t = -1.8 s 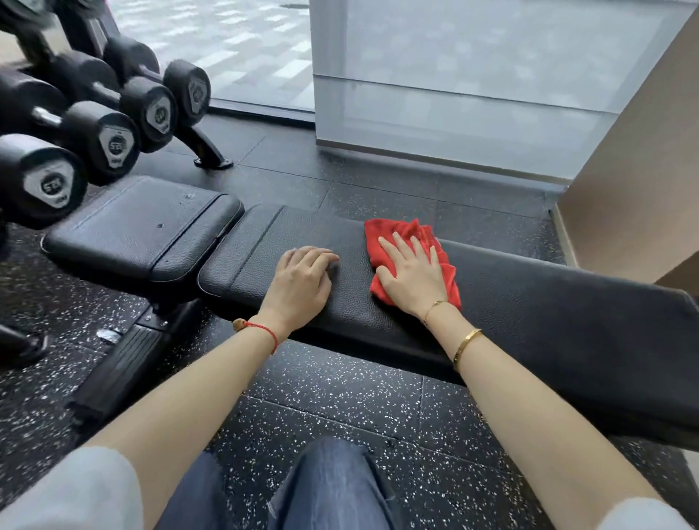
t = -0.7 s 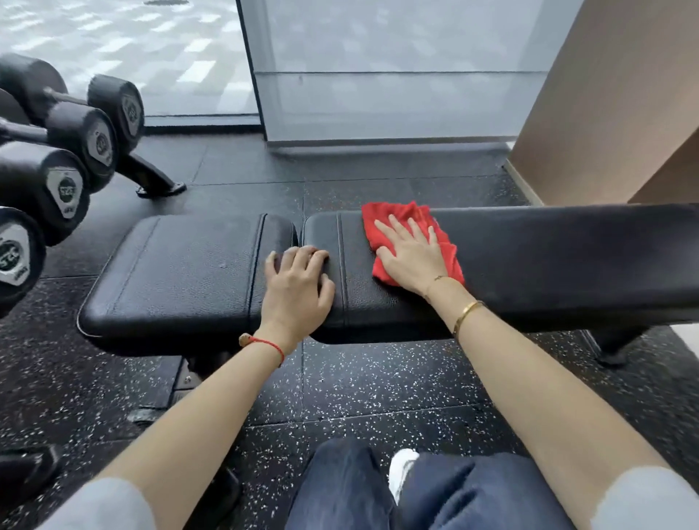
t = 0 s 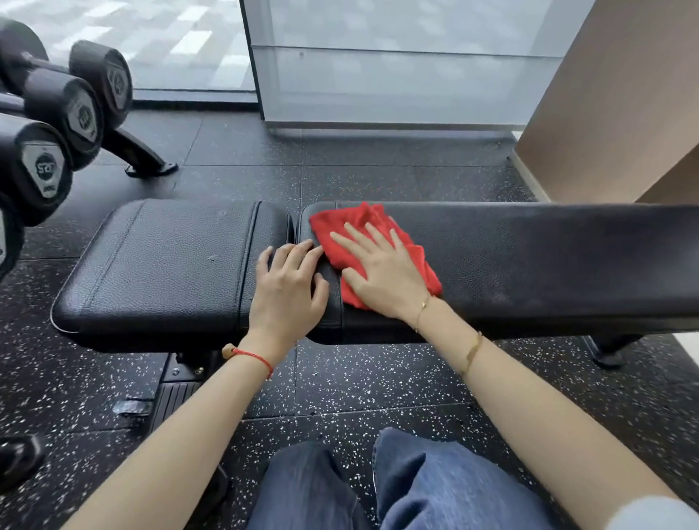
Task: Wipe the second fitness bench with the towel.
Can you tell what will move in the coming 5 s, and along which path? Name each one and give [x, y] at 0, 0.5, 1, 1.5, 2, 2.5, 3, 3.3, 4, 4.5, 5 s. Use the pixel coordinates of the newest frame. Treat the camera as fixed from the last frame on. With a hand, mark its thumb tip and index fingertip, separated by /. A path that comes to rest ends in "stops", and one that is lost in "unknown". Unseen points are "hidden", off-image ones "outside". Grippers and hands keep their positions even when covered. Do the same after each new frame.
red towel: [371, 254] [425, 269] [508, 265] [495, 233] [478, 254] [413, 246] [397, 239] [465, 248] [527, 254] [563, 251] [526, 267]
left hand: [317, 275]/[316, 251] [319, 273]/[318, 251] [365, 275]/[365, 256] [368, 278]/[363, 257] [367, 279]/[363, 257] [364, 281]/[362, 258] [355, 283]/[350, 262] [354, 283]/[350, 262] [392, 275]/[386, 251] stops
right hand: [344, 268]/[334, 232] [394, 281]/[387, 243] [471, 263]/[475, 232] [463, 232]/[466, 207] [453, 264]/[446, 231] [388, 263]/[375, 227] [367, 250]/[360, 217] [437, 254]/[437, 222] [493, 253]/[495, 224] [531, 248]/[533, 224] [501, 276]/[494, 242]

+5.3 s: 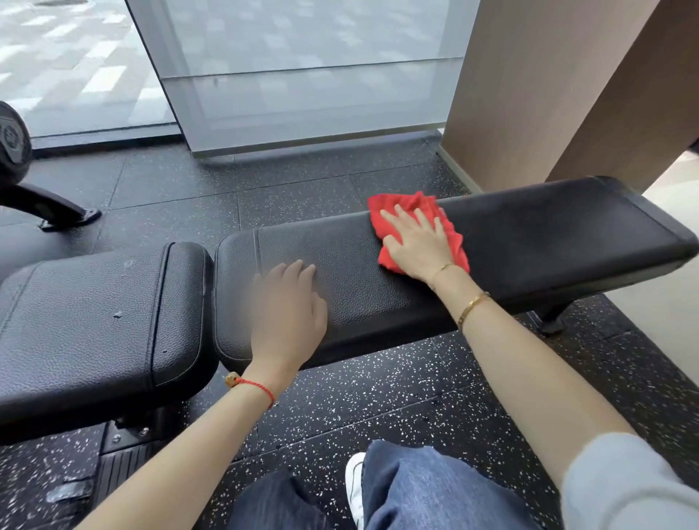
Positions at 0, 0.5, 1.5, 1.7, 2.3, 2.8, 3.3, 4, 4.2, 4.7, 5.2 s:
red towel: [416, 234] [455, 236] [247, 310] [243, 293] [151, 264] [154, 262] [161, 261] [254, 269] [249, 262] [266, 251] [300, 249]
left hand: [311, 296]/[304, 271] [313, 294]/[307, 271] [136, 346]/[141, 322] [68, 355]/[69, 328] [35, 349]/[39, 322] [32, 349]/[37, 323] [33, 351]/[38, 323] [61, 341]/[57, 318] [134, 320]/[130, 295] [169, 318]/[165, 294] [167, 318]/[163, 294]
right hand: [386, 238]/[383, 212] [427, 237]/[426, 212] [231, 332]/[201, 309] [219, 298]/[200, 277] [115, 276]/[103, 256] [121, 274]/[108, 250] [129, 276]/[119, 251] [231, 283]/[220, 253] [222, 281]/[212, 253] [234, 261]/[227, 234] [275, 261]/[267, 233]

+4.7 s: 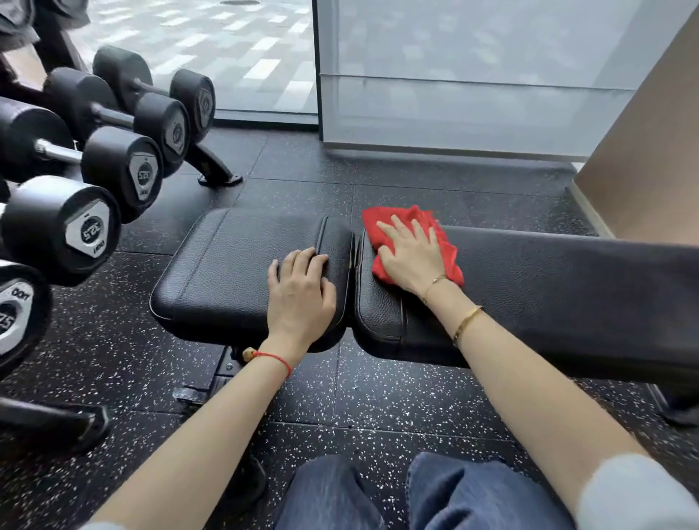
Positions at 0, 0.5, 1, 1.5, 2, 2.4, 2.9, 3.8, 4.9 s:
red towel: [411, 246] [443, 253] [470, 274] [448, 290] [433, 292] [504, 265] [565, 276] [579, 305] outside
left hand: [324, 281]/[322, 260] [325, 281]/[321, 260] [324, 281]/[321, 259] [323, 281]/[321, 259] [324, 282]/[321, 260] [391, 281]/[392, 263] [415, 289]/[414, 270] [415, 291]/[415, 274] [541, 306]/[539, 289]
right hand: [382, 247]/[379, 223] [418, 257]/[414, 230] [447, 278]/[441, 248] [431, 307]/[413, 274] [413, 310]/[396, 276] [473, 265]/[471, 237] [536, 274]/[535, 247] [547, 304]/[543, 275] [675, 290]/[665, 261]

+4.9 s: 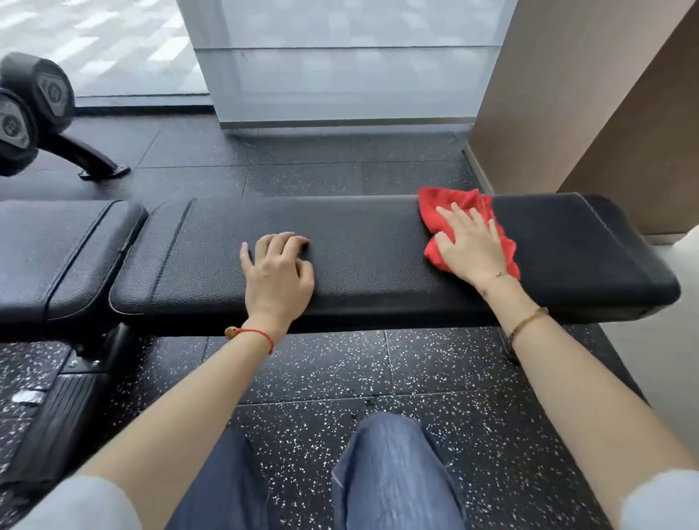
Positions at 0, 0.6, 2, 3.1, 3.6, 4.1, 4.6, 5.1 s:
red towel: [466, 232] [471, 241] [580, 229] [474, 250] [375, 241] [396, 223] [320, 246] [191, 243]
left hand: [301, 264]/[305, 247] [300, 262]/[304, 247] [400, 251]/[402, 238] [381, 253]/[387, 241] [272, 264]/[272, 247] [265, 265]/[258, 252] [266, 268]/[255, 246] [40, 275]/[39, 256]
right hand: [439, 235]/[439, 208] [447, 249]/[442, 220] [549, 224]/[554, 205] [454, 266]/[438, 234] [347, 255]/[334, 226] [366, 227]/[362, 202] [298, 257]/[285, 231] [163, 239]/[158, 222]

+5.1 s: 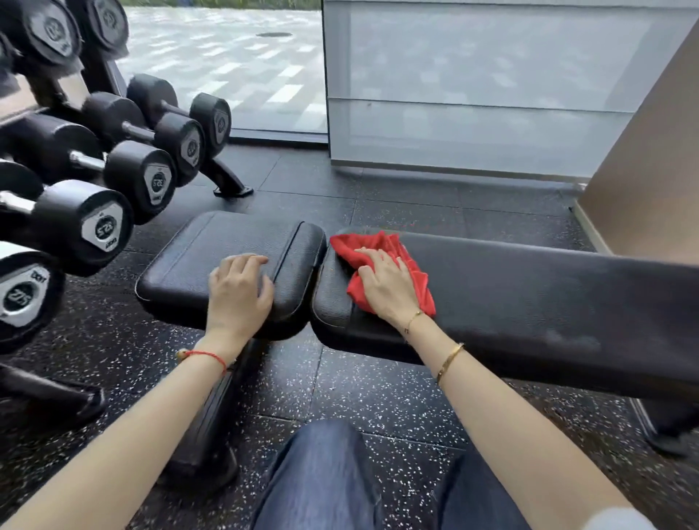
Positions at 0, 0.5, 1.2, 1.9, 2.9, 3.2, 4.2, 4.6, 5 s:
red towel: [383, 272] [285, 239] [258, 235] [352, 271] [430, 300] [496, 277] [494, 285] [495, 285] [515, 272]
left hand: [263, 282]/[263, 265] [214, 270]/[215, 255] [213, 272]/[214, 254] [214, 268]/[215, 255] [341, 281]/[347, 263] [409, 285]/[413, 270] [409, 288]/[414, 278] [411, 289]/[411, 277] [428, 251]/[431, 242]
right hand: [364, 266]/[355, 249] [258, 242]/[254, 223] [238, 246]/[227, 226] [332, 284]/[329, 257] [413, 320]/[403, 285] [471, 277]/[472, 250] [518, 289]/[535, 264] [507, 285]/[513, 281] [519, 259]/[513, 255]

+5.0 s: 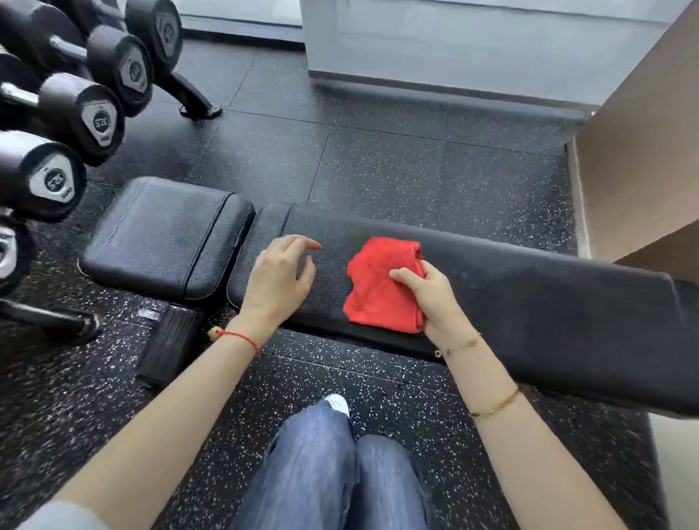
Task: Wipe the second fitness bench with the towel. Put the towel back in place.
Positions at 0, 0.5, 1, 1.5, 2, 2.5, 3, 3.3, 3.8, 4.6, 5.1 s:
red towel: [386, 284] [477, 14] hidden hidden hidden hidden hidden hidden hidden hidden hidden
left hand: [307, 263]/[316, 250] outside unknown
right hand: [388, 274]/[392, 265] outside unknown

